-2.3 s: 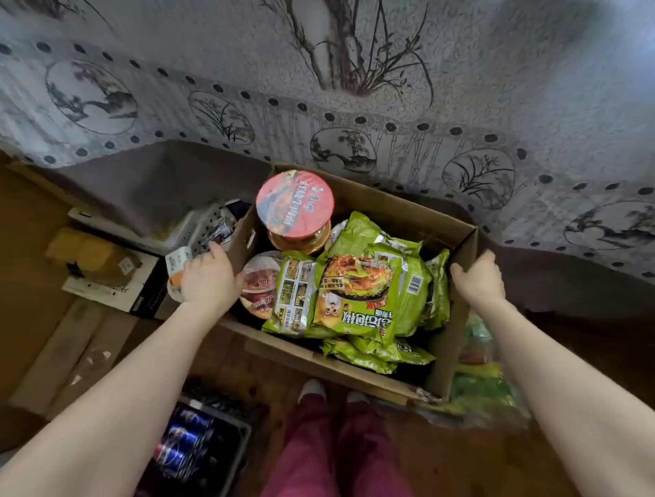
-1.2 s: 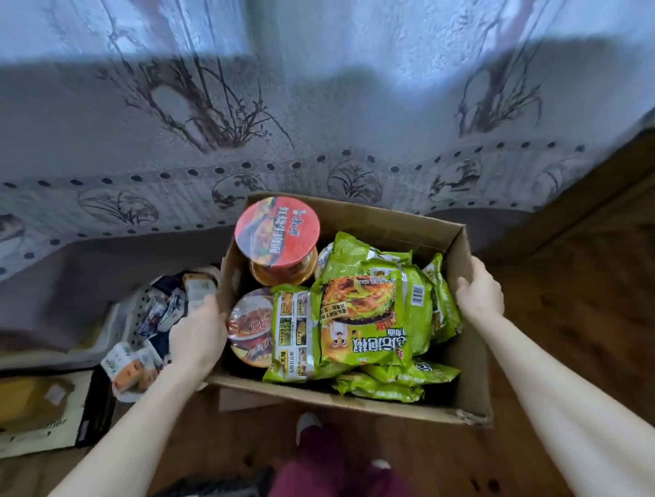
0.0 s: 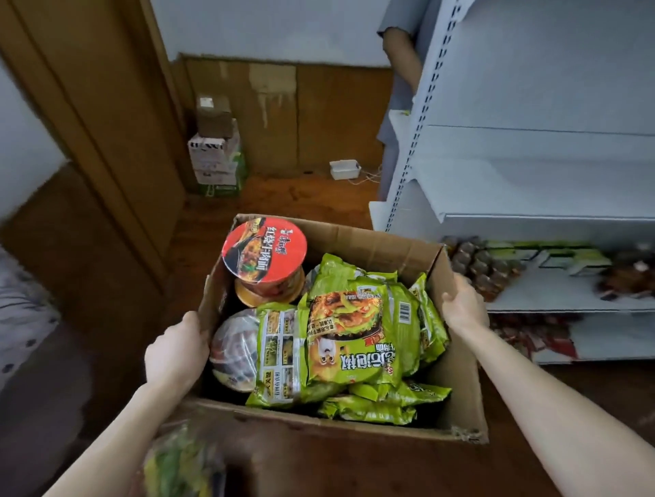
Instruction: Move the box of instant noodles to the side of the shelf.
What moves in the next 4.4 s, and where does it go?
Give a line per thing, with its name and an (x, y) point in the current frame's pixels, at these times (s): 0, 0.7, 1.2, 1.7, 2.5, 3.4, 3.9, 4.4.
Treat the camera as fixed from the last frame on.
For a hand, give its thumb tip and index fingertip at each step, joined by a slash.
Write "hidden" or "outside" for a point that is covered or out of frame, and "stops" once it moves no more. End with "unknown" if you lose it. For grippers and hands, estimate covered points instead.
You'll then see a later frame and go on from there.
cardboard box of instant noodles: (338, 328) (592, 357) outside outside outside outside outside outside
left hand: (202, 327)/(191, 332) (469, 313)/(462, 311) (630, 284)/(613, 277) outside outside outside outside outside
right hand: (448, 293)/(450, 274) outside outside outside outside outside outside outside

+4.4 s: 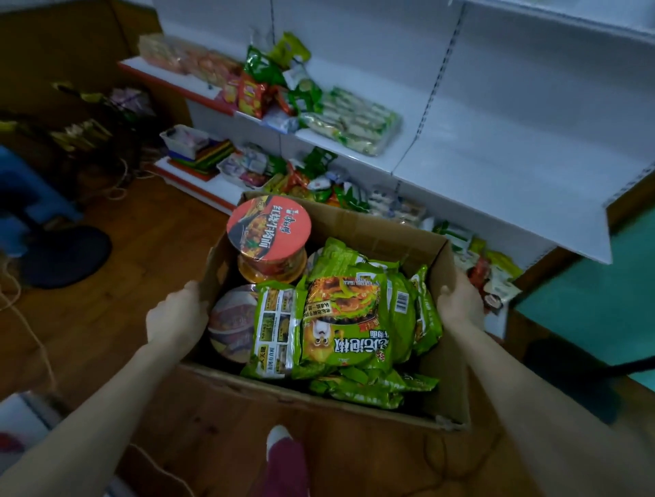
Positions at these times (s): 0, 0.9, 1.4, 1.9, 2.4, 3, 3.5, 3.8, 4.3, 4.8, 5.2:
cardboard box of instant noodles: (330, 310) (130, 136) (91, 115) (104, 127) (120, 155) (130, 170) (133, 172) (135, 172) stops
left hand: (201, 296)/(193, 297) (51, 149)/(44, 152) (33, 120)/(26, 120) (61, 131)/(57, 131) (87, 157)/(83, 156) (100, 170)/(96, 169) (102, 171)/(99, 170) (107, 168)/(104, 167) unknown
right hand: (451, 289)/(461, 269) (221, 133)/(230, 127) (175, 128)/(186, 124) (168, 140)/(178, 138) (171, 169)/(182, 167) (177, 180)/(185, 178) stops

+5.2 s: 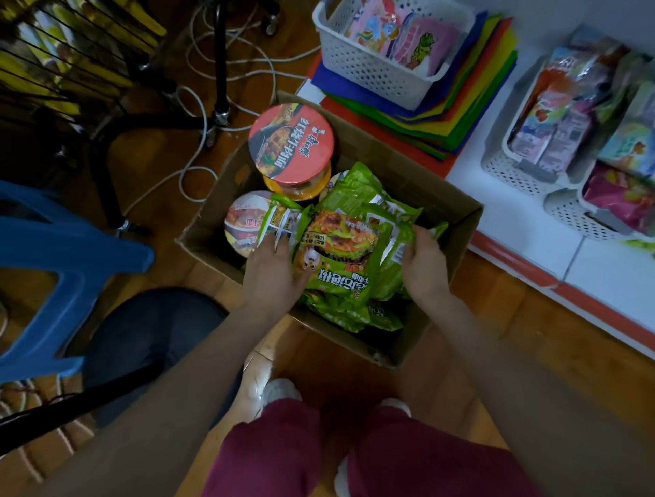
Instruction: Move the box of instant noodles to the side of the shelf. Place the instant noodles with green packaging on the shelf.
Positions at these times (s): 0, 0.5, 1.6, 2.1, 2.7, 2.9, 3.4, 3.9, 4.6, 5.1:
left hand: (310, 268)/(284, 239) (324, 266)/(331, 206) unknown
right hand: (409, 241)/(409, 224) (385, 227)/(392, 212) unknown

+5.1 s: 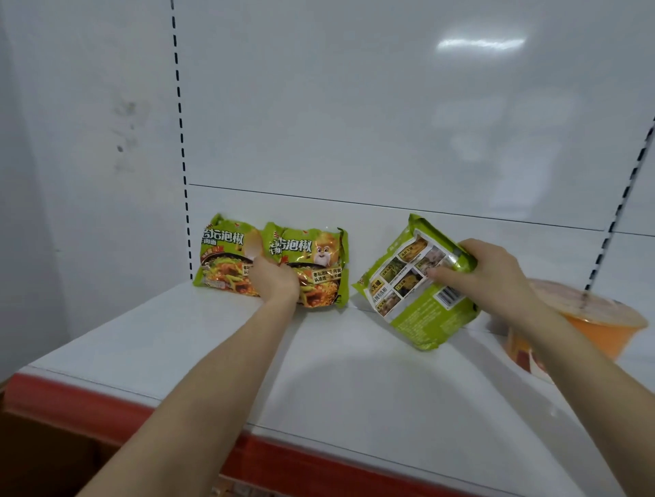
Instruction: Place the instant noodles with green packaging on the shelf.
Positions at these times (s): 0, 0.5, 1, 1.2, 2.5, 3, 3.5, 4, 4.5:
green instant noodle packet: (305, 266) (304, 271) (293, 277) stops
green instant noodle packet: (418, 283) (392, 289) (311, 287) (276, 290) (211, 251) (232, 241) (203, 273) (208, 271) (205, 268)
left hand: (277, 267)/(276, 264) (291, 269)/(281, 275) (259, 238)/(271, 273) (251, 266)/(258, 272) (209, 242)/(199, 234) (233, 254)/(229, 250) (199, 341)/(177, 342) stops
right hand: (424, 267)/(444, 266) (398, 275)/(411, 266) (344, 279)/(353, 259) (316, 294)/(316, 259) (292, 236)/(330, 214) (288, 240)/(306, 230) (232, 249)/(251, 226) (219, 272)/(247, 236) (230, 267)/(249, 226)

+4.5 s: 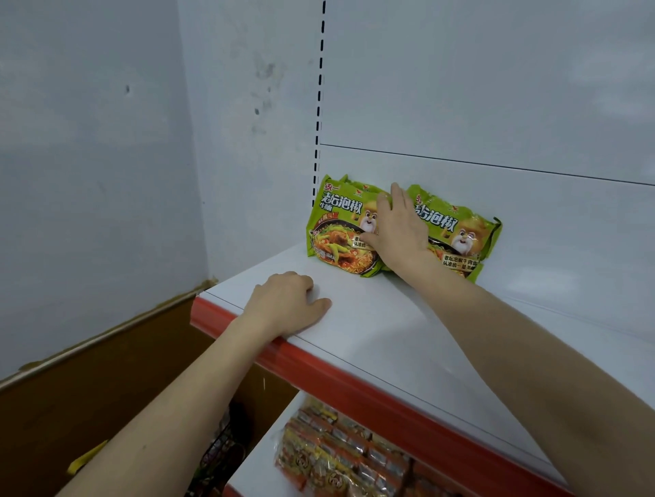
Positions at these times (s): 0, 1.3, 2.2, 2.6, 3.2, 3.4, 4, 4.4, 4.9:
green instant noodle packet: hidden outside outside outside outside outside outside outside (157, 301)
green instant noodle packet: hidden outside outside outside outside outside outside outside (477, 312)
left hand: (329, 296)/(306, 292) outside outside outside outside outside outside outside (161, 300)/(144, 269)
right hand: (359, 230)/(381, 190) (211, 387)/(222, 349) outside outside outside outside outside outside (533, 374)/(560, 291)

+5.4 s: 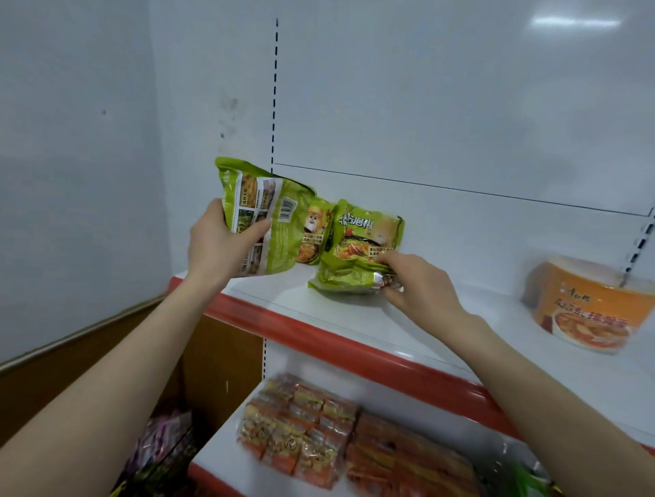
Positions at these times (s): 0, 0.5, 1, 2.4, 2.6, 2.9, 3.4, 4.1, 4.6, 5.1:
green instant noodle packet: (266, 218) (271, 227) (265, 224) (277, 276) (274, 276) (271, 272) (274, 218) (271, 199) (282, 228) (282, 230)
green instant noodle packet: (353, 274) (362, 296) (359, 289) (360, 245) (360, 245) (360, 246) (343, 240) stops
left hand: (266, 215)/(243, 207) (272, 227)/(250, 220) (267, 222)/(250, 217) (261, 239)/(247, 248) (255, 254)/(231, 263) (247, 255)/(239, 257) (242, 229)/(238, 230) (253, 199)/(259, 199) (261, 266)/(255, 283) (247, 269)/(255, 279)
right hand: (384, 281)/(373, 254) (385, 321)/(409, 295) (391, 276)/(402, 271) (382, 230)/(394, 214) (381, 231)/(402, 216) (380, 230)/(402, 217) (313, 212)/(306, 233) (307, 204)/(315, 200) (303, 221)/(309, 217) (297, 232)/(312, 204)

